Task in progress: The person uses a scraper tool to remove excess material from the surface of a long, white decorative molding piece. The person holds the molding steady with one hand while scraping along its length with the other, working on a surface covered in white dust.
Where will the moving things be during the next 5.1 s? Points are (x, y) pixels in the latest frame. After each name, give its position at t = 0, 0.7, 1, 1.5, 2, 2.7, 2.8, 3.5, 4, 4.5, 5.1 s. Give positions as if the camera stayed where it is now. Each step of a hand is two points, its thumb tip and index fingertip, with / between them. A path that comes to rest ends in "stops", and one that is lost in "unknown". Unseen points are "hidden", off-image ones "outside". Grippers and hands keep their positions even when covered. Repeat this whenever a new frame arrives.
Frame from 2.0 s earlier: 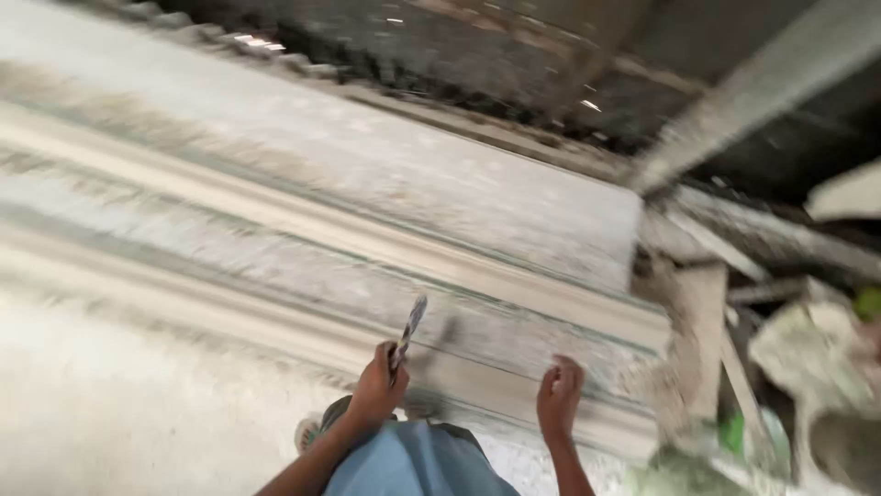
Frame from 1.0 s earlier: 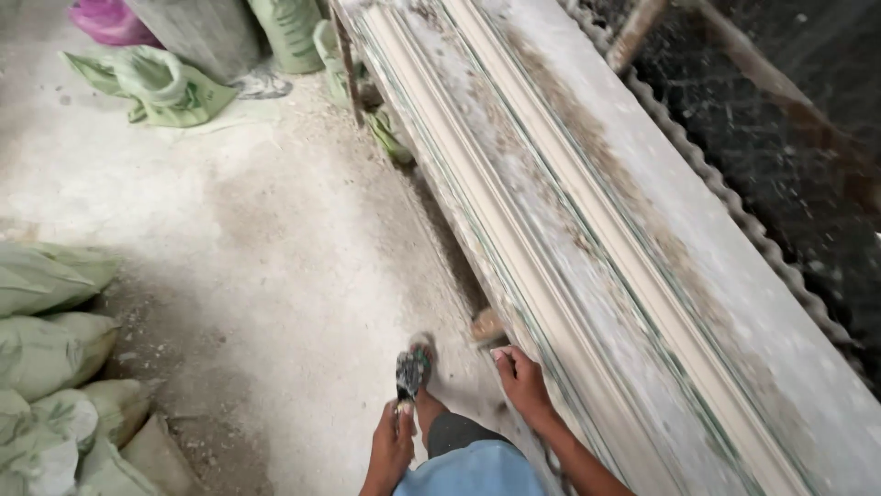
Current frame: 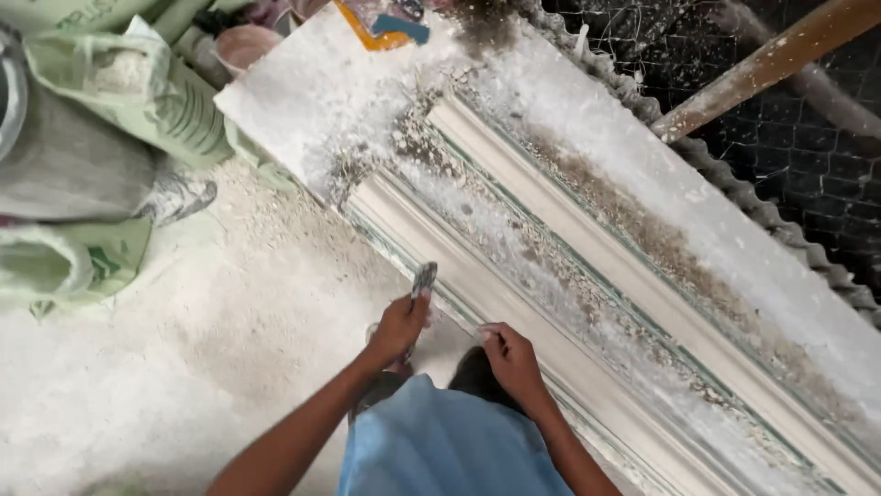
metal scraper with patterned handle: (421, 287) (437, 222) (434, 213) (441, 207) (435, 201) (424, 196) (426, 200) (441, 202) (454, 215) (430, 191) (437, 198)
left hand: (425, 295)/(430, 317) (411, 215)/(417, 234) (406, 212)/(418, 187) (426, 200)/(429, 192) (418, 194)/(419, 191) (410, 189)/(412, 187) (411, 189)/(414, 186) (408, 211)/(404, 178) (407, 208)/(405, 178) (405, 208)/(402, 173) (405, 206)/(398, 168)
right hand: (487, 333)/(480, 337) (442, 256)/(449, 226) (429, 229)/(441, 212) (436, 220)/(450, 209) (429, 215)/(439, 198) (424, 207)/(436, 195) (425, 212)/(439, 202) (444, 215)/(451, 219) (458, 223)/(466, 230) (432, 200)/(434, 203) (439, 211)/(446, 213)

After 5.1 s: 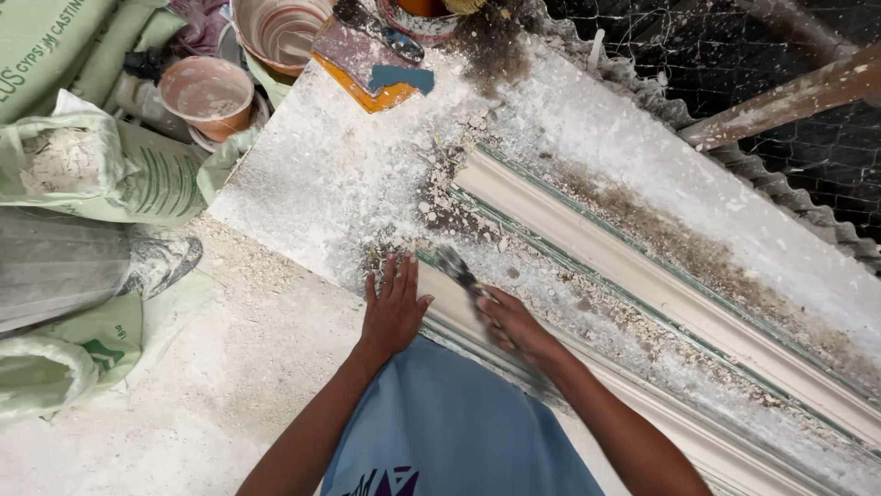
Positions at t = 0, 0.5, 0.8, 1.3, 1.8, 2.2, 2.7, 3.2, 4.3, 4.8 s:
metal scraper with patterned handle: (467, 278) (474, 280) (461, 275) (468, 283) (439, 274) (445, 257) (401, 240) (421, 236) (406, 237) (421, 249)
left hand: (434, 295)/(415, 258) (436, 295)/(418, 257) (436, 295)/(421, 259) (435, 296)/(421, 261) (434, 296)/(422, 268) (447, 278)/(451, 288) (372, 252)/(375, 238) (395, 240)/(404, 234) (368, 226)/(396, 236) (385, 235)/(410, 247)
right hand: (478, 297)/(477, 286) (493, 306)/(489, 293) (468, 298)/(466, 281) (476, 308)/(473, 289) (439, 301)/(446, 270) (447, 314)/(455, 280) (487, 305)/(495, 282) (482, 301)/(491, 278) (489, 298)/(497, 279) (490, 298)/(499, 283)

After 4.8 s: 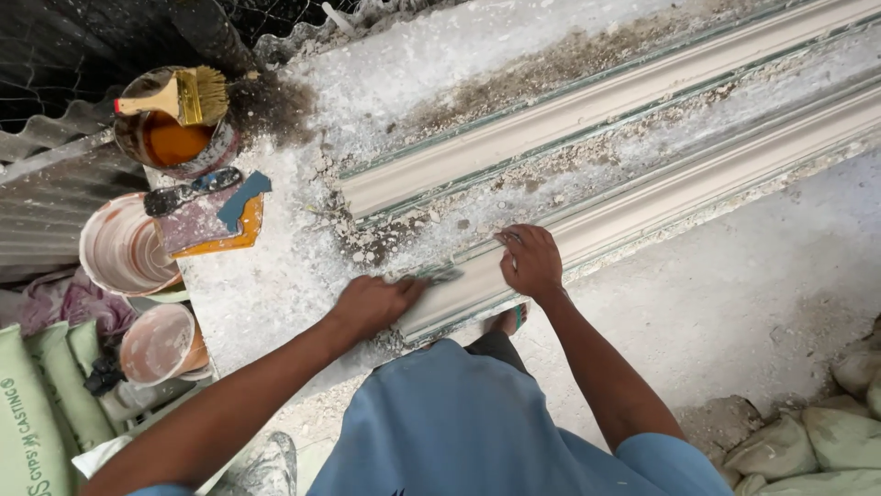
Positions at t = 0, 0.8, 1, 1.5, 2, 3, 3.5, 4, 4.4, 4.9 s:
metal scraper with patterned handle: (428, 278) (471, 263) (432, 277) (405, 278) (463, 252) (444, 252) (416, 266) (416, 266) (435, 253) (444, 254)
left hand: (397, 299)/(421, 285) (443, 278)/(460, 270) (402, 294)/(419, 286) (387, 297)/(398, 280) (451, 270)/(455, 253) (430, 267)/(430, 253) (402, 278)/(397, 274) (402, 280)/(398, 274) (418, 266)/(415, 260) (431, 269)/(428, 261)
right hand: (506, 252)/(499, 235) (512, 253)/(506, 236) (528, 249)/(523, 232) stops

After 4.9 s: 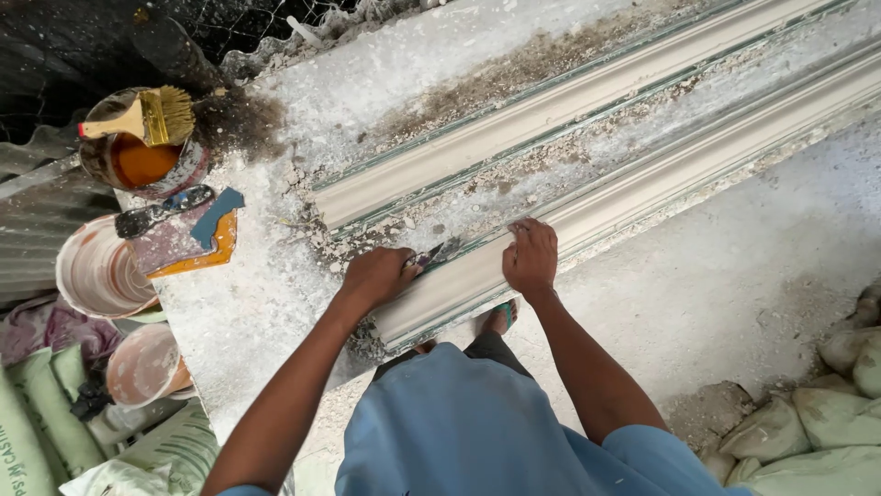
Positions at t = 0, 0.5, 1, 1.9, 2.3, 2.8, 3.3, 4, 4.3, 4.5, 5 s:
metal scraper with patterned handle: (428, 256) (368, 300) (402, 288) (474, 252) (474, 251) (520, 235) (536, 231) (511, 230) (436, 260) (470, 244) (523, 235)
left hand: (415, 272)/(413, 264) (328, 325)/(341, 306) (368, 312)/(383, 292) (451, 264)/(456, 260) (449, 264)/(455, 261) (496, 246)/(503, 246) (508, 243)/(513, 243) (503, 249)/(492, 241) (420, 277)/(413, 267) (457, 259)/(446, 254) (493, 261)/(512, 240)
right hand: (513, 243)/(510, 228) (510, 243)/(508, 228) (511, 244)/(508, 229) (510, 246)/(509, 227) (527, 243)/(526, 224) (577, 215)/(574, 201) (584, 215)/(580, 198) (634, 189)/(648, 170) (636, 186)/(647, 172) (641, 191)/(652, 173) (639, 193)/(649, 171)

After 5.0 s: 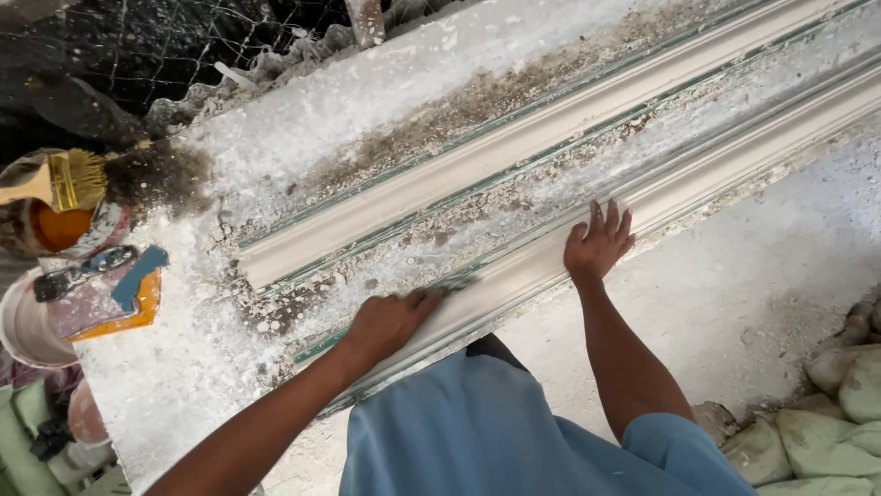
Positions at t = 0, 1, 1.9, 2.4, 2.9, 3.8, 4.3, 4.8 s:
metal scraper with patterned handle: (447, 287) (496, 265) (458, 264) (409, 285) (470, 256) (480, 255) (501, 246) (546, 236)
left hand: (415, 316)/(437, 291) (476, 279)/(480, 278) (450, 282)/(445, 271) (390, 302)/(393, 287) (464, 272)/(463, 256) (467, 271)/(466, 259) (481, 262)/(491, 253) (516, 260)/(535, 244)
right hand: (582, 228)/(592, 204) (584, 229)/(589, 204) (584, 231)/(587, 203) (584, 232)/(587, 206) (585, 231)/(587, 205) (579, 233)/(583, 207) (581, 233)/(592, 207) (634, 194)/(633, 176)

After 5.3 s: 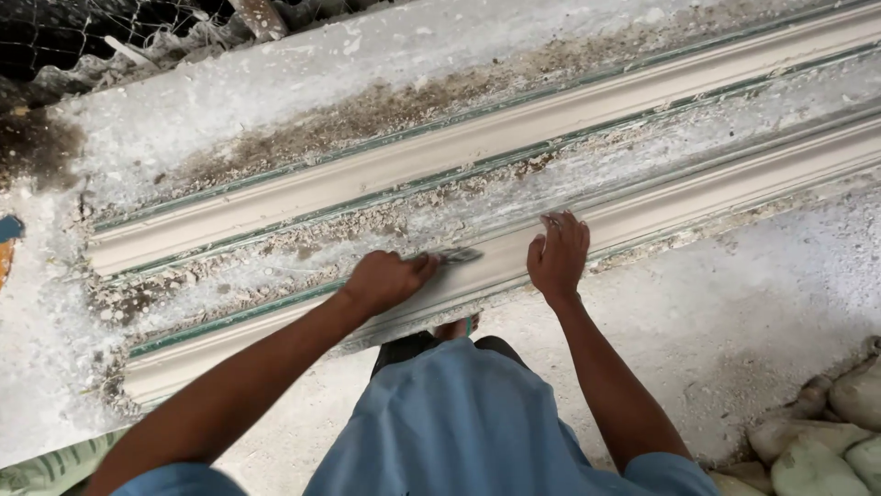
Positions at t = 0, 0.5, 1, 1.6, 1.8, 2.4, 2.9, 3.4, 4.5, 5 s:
metal scraper with patterned handle: (449, 258) (458, 254) (461, 253) (420, 255) (374, 262) (348, 268) (419, 244) (471, 234) (353, 298) (368, 306)
left hand: (405, 274)/(431, 263) (417, 269)/(440, 262) (419, 263)/(441, 258) (406, 269)/(418, 256) (355, 281)/(365, 260) (325, 283)/(329, 266) (400, 258)/(403, 244) (454, 252)/(455, 237) (345, 327)/(344, 309) (371, 335)/(363, 317)
right hand: (540, 238)/(542, 219) (541, 238)/(543, 220) (544, 236)/(543, 219) (543, 239)/(539, 220) (544, 238)/(540, 220) (544, 239)/(539, 220) (541, 239)/(537, 218) (540, 239)/(536, 219) (513, 241)/(505, 230) (469, 246)/(465, 233)

